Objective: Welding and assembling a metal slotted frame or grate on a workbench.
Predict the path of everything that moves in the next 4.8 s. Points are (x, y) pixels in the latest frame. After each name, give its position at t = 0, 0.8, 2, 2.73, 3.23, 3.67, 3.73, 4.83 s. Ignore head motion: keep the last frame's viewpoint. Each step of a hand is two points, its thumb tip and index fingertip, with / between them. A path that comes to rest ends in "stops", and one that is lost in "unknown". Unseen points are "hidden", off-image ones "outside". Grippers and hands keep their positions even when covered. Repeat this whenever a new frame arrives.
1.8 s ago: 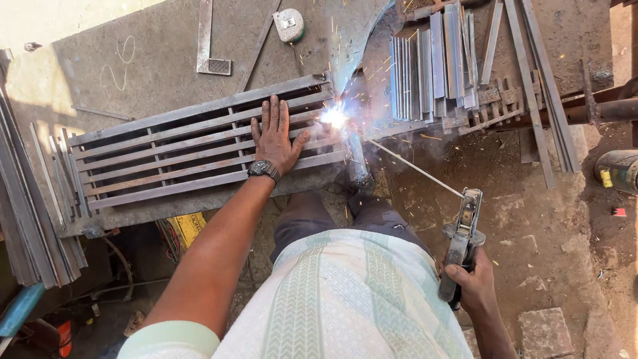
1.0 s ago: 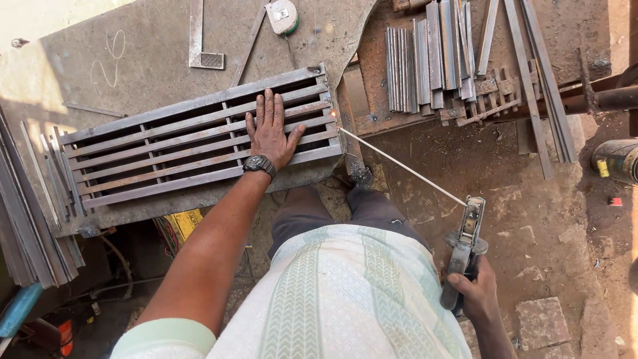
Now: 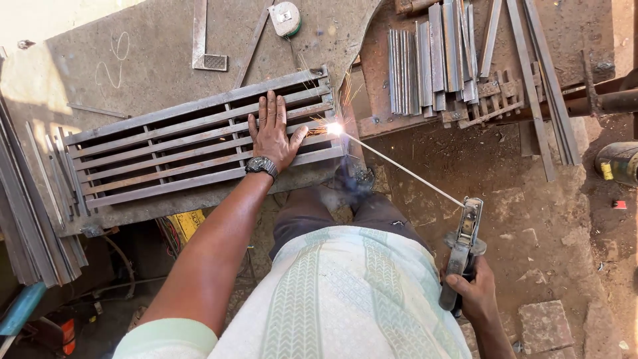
welding electrode holder with rod: (463, 251) (463, 251) (492, 250) (497, 244) hidden hidden hidden (135, 75)
white and green tape measure: (285, 19) (285, 19) (285, 19) (285, 19) (289, 20) (187, 248) (173, 266) (79, 229)
left hand: (306, 128)/(277, 96) (306, 129)/(278, 96) (305, 131)/(279, 99) (298, 94)/(279, 70) (300, 33)/(283, 6) (181, 244)/(187, 230) (166, 254)/(171, 247) (76, 228)/(80, 223)
right hand: (451, 274)/(454, 254) (451, 275)/(451, 256) (474, 269)/(482, 242) (476, 265)/(487, 239) unknown

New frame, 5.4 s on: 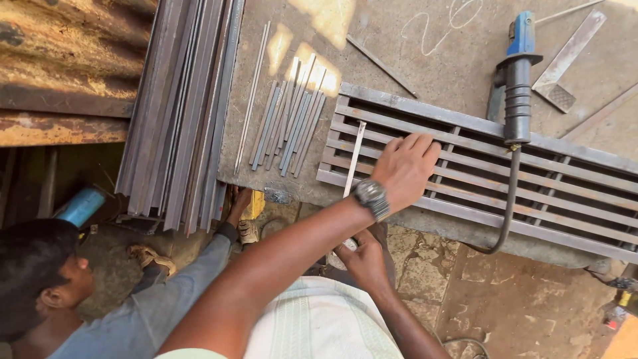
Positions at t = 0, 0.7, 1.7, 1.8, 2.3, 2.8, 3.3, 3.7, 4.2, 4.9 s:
white and green tape measure: (345, 249) (351, 228) (342, 245) hidden hidden hidden hidden hidden hidden hidden
left hand: (423, 157)/(432, 147) (434, 142)/(433, 131) (433, 142)/(433, 127) (431, 141)/(432, 127) (432, 138)/(429, 123) (431, 137)/(426, 127) (431, 135)/(429, 121) stops
right hand: (337, 245)/(341, 228) (339, 228)/(339, 214) (327, 243)/(327, 228) (329, 242)/(329, 228) (326, 241)/(330, 231) (325, 240)/(330, 230) (324, 250)/(327, 239) (327, 250)/(327, 240) (326, 251)/(326, 240) (321, 264)/(320, 251)

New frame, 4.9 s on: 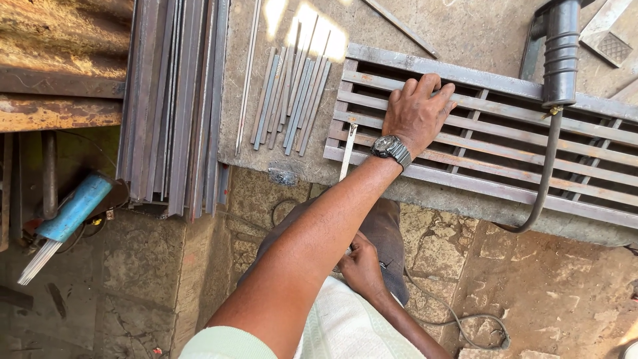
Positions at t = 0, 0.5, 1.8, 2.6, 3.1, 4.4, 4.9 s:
welding electrode holder with rod: (560, 42) (560, 42) (560, 42) (560, 42) (560, 42) (573, 5) outside
left hand: (453, 106)/(453, 88) (454, 107)/(453, 90) (448, 108)/(447, 91) (449, 109)/(447, 92) (450, 109)/(451, 91) (467, 85)/(465, 69) (470, 82)/(469, 66)
right hand: (333, 249)/(331, 236) (332, 250)/(331, 236) (332, 246)/(337, 235) (333, 244)/(338, 234) (335, 243)/(339, 228) (541, 14)/outside outside

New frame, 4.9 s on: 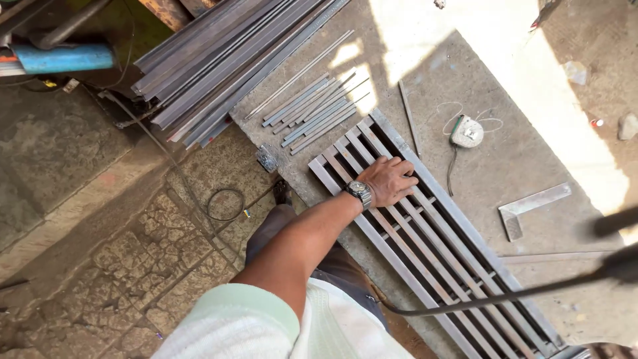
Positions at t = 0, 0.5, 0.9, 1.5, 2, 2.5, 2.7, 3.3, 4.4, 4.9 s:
welding electrode holder with rod: (620, 254) (578, 206) (552, 176) (548, 179) (539, 187) (544, 186) (536, 195) (534, 195) stops

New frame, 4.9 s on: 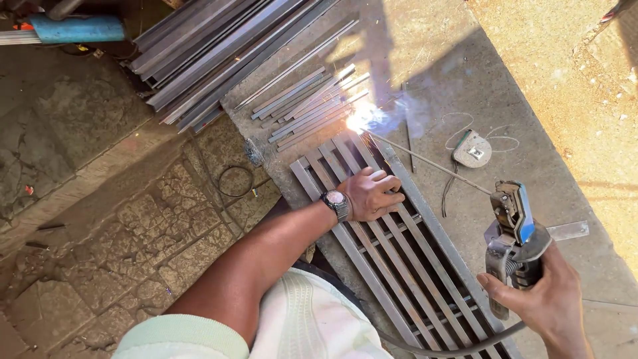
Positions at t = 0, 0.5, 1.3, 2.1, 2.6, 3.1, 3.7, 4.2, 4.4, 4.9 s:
welding electrode holder with rod: (514, 246) (514, 245) (518, 236) (503, 238) (500, 237) (497, 237) (498, 236) (498, 236) (498, 234) (495, 228)
right hand: (486, 276)/(515, 230) (487, 274)/(512, 232) (492, 266)/(517, 226) (480, 269)/(498, 233) (479, 266)/(498, 233) (475, 266)/(494, 231) (476, 266)/(495, 232) (478, 265)/(494, 231) (479, 262)/(496, 230) (476, 253)/(489, 217)

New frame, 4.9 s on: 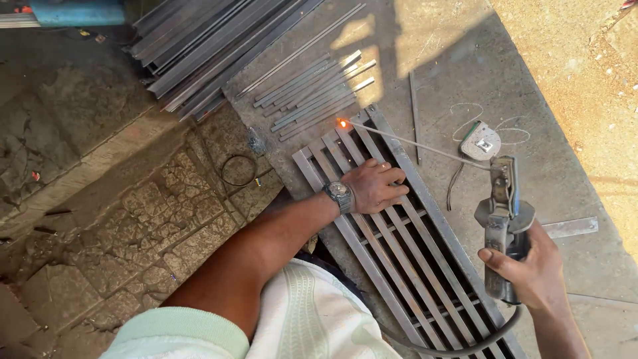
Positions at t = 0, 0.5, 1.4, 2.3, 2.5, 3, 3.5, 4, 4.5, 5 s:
welding electrode holder with rod: (503, 227) (489, 227) (490, 228) (492, 221) (486, 222) (487, 226) (487, 224) (485, 222) (469, 224) (470, 226)
right hand: (483, 252)/(498, 216) (471, 257)/(485, 215) (469, 257)/(484, 218) (471, 249)/(487, 211) (466, 250)/(484, 215) (468, 254)/(483, 219) (470, 254)/(484, 219) (468, 252)/(479, 214) (453, 253)/(468, 215) (452, 254)/(467, 213)

